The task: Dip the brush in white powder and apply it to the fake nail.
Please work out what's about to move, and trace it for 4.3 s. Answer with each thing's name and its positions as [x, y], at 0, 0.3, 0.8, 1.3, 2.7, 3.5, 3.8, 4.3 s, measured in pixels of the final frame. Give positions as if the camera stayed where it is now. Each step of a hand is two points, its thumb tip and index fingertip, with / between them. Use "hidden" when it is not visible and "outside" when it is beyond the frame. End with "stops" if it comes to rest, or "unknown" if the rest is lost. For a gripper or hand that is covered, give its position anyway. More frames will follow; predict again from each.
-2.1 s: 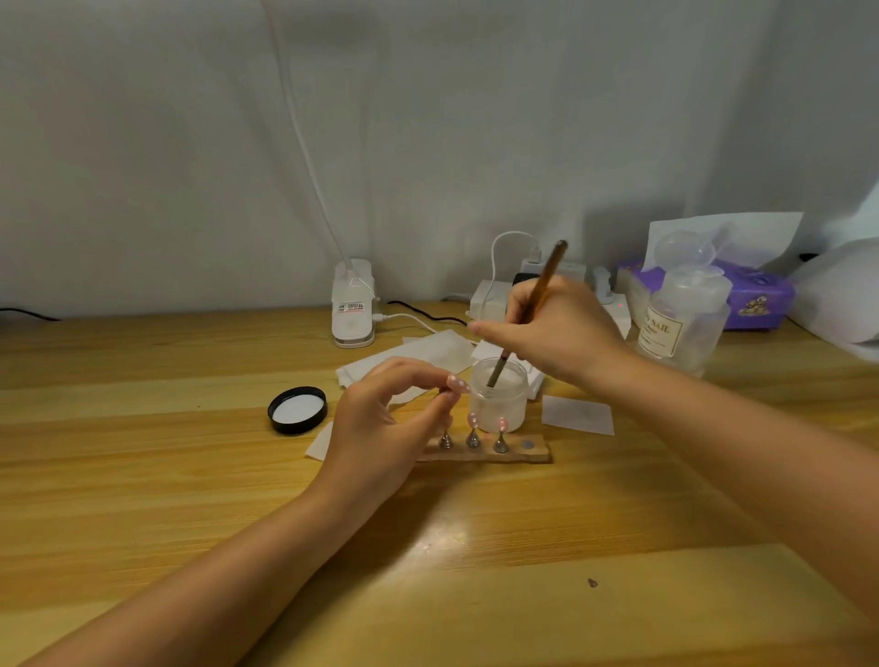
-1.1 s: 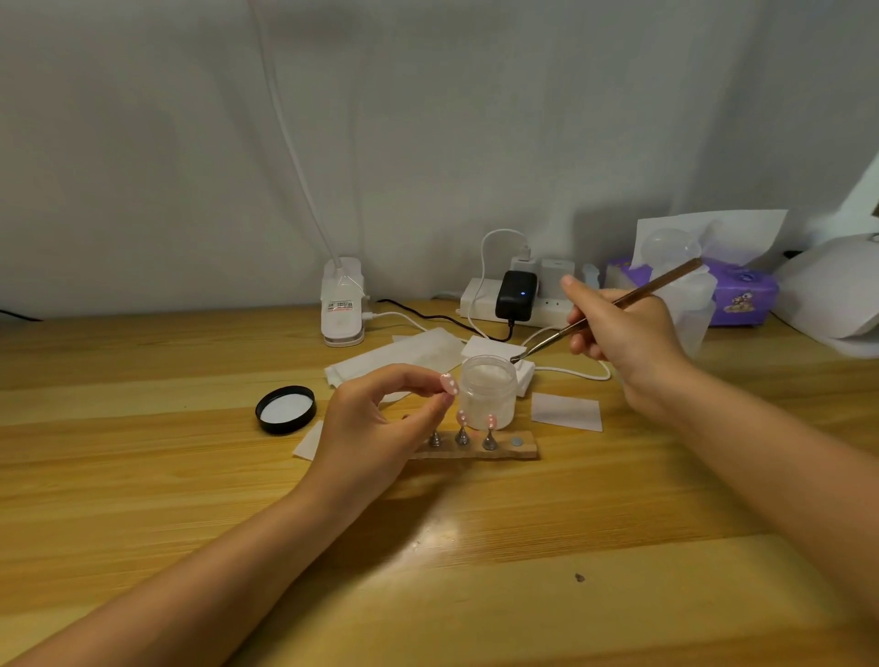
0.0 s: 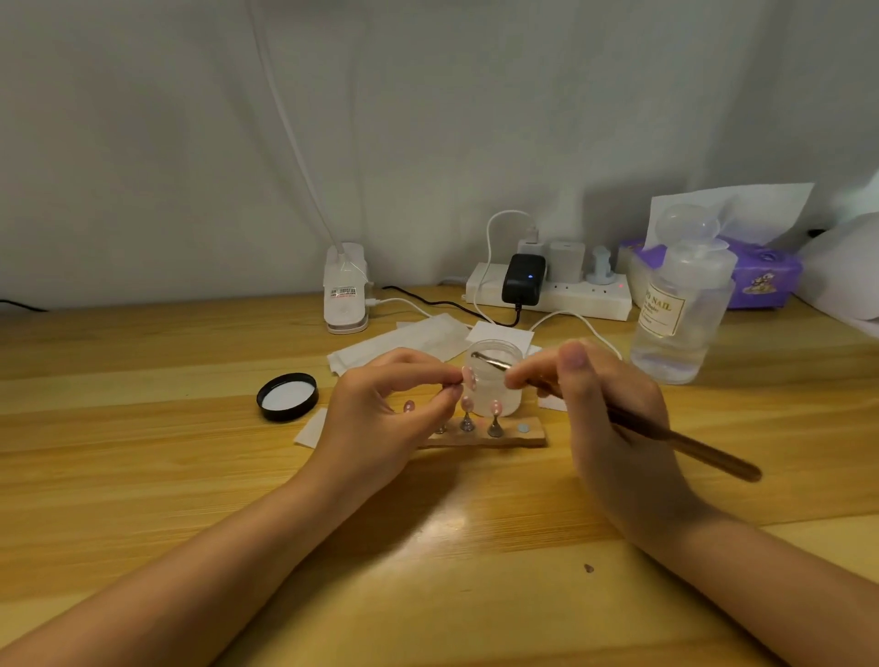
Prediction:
brown-handled nail brush: [617, 415] [608, 415] [612, 421] [625, 430] [602, 421] [623, 441] [620, 434] [598, 428]
right hand: [564, 342]/[508, 376] [555, 348]/[504, 382] [560, 348]/[503, 381] [570, 351]/[512, 396] [549, 355]/[493, 388] [547, 362]/[499, 413] [549, 363]/[497, 413] [542, 361]/[492, 393]

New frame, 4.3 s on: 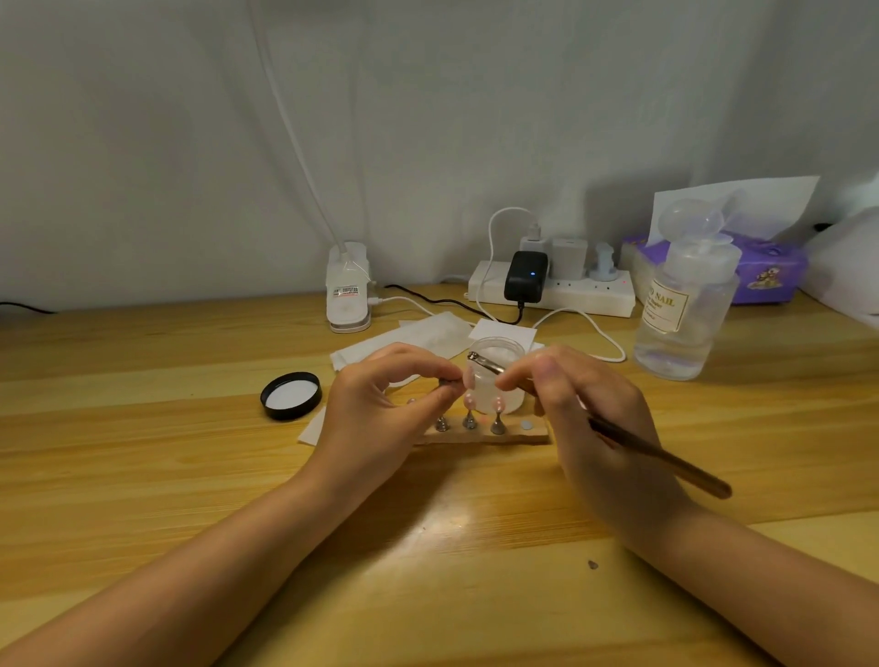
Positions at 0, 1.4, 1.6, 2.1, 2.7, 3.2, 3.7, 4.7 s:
brown-handled nail brush: [600, 424] [618, 423] [604, 417] [623, 438] [619, 446] [597, 420] [623, 432] [599, 437]
right hand: [544, 357]/[494, 389] [551, 358]/[497, 409] [544, 357]/[493, 383] [542, 366]/[498, 414] [535, 375]/[494, 419] [543, 360]/[489, 383] [552, 362]/[502, 413] [517, 377]/[478, 404]

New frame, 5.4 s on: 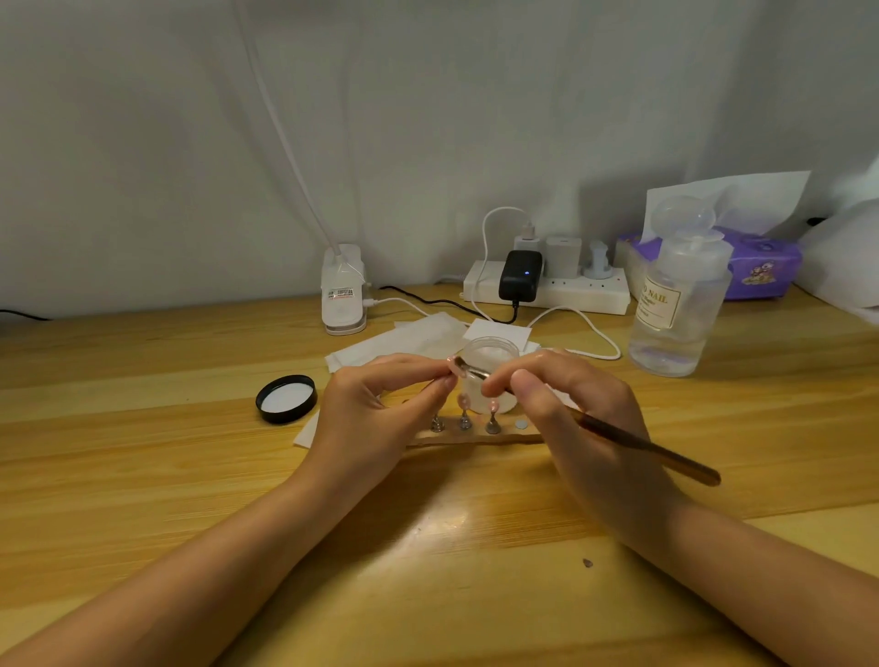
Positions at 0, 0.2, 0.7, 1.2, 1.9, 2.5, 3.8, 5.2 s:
brown-handled nail brush: [588, 421] [614, 433] [590, 433] [623, 430] [570, 418] [606, 406] [575, 431] [575, 431]
pink fake nail on metal peg: [453, 369] [454, 365] [456, 368] [461, 370] [480, 387] [527, 409] [550, 389] hidden
wooden holder with fake nails: [466, 432] [466, 432] [466, 432] [466, 432] [466, 432] [466, 432] [484, 402] hidden
left hand: [456, 383]/[468, 359] [454, 381]/[466, 350] [449, 383]/[468, 349] [457, 382]/[474, 353] [489, 404]/[487, 360] [470, 443]/[453, 345] [467, 423]/[458, 360] unknown
right hand: [516, 368]/[480, 387] [532, 374]/[493, 405] [513, 375]/[485, 403] [537, 363]/[503, 392] [466, 405]/[489, 373] [512, 417]/[521, 383] [560, 373]/[530, 369] unknown

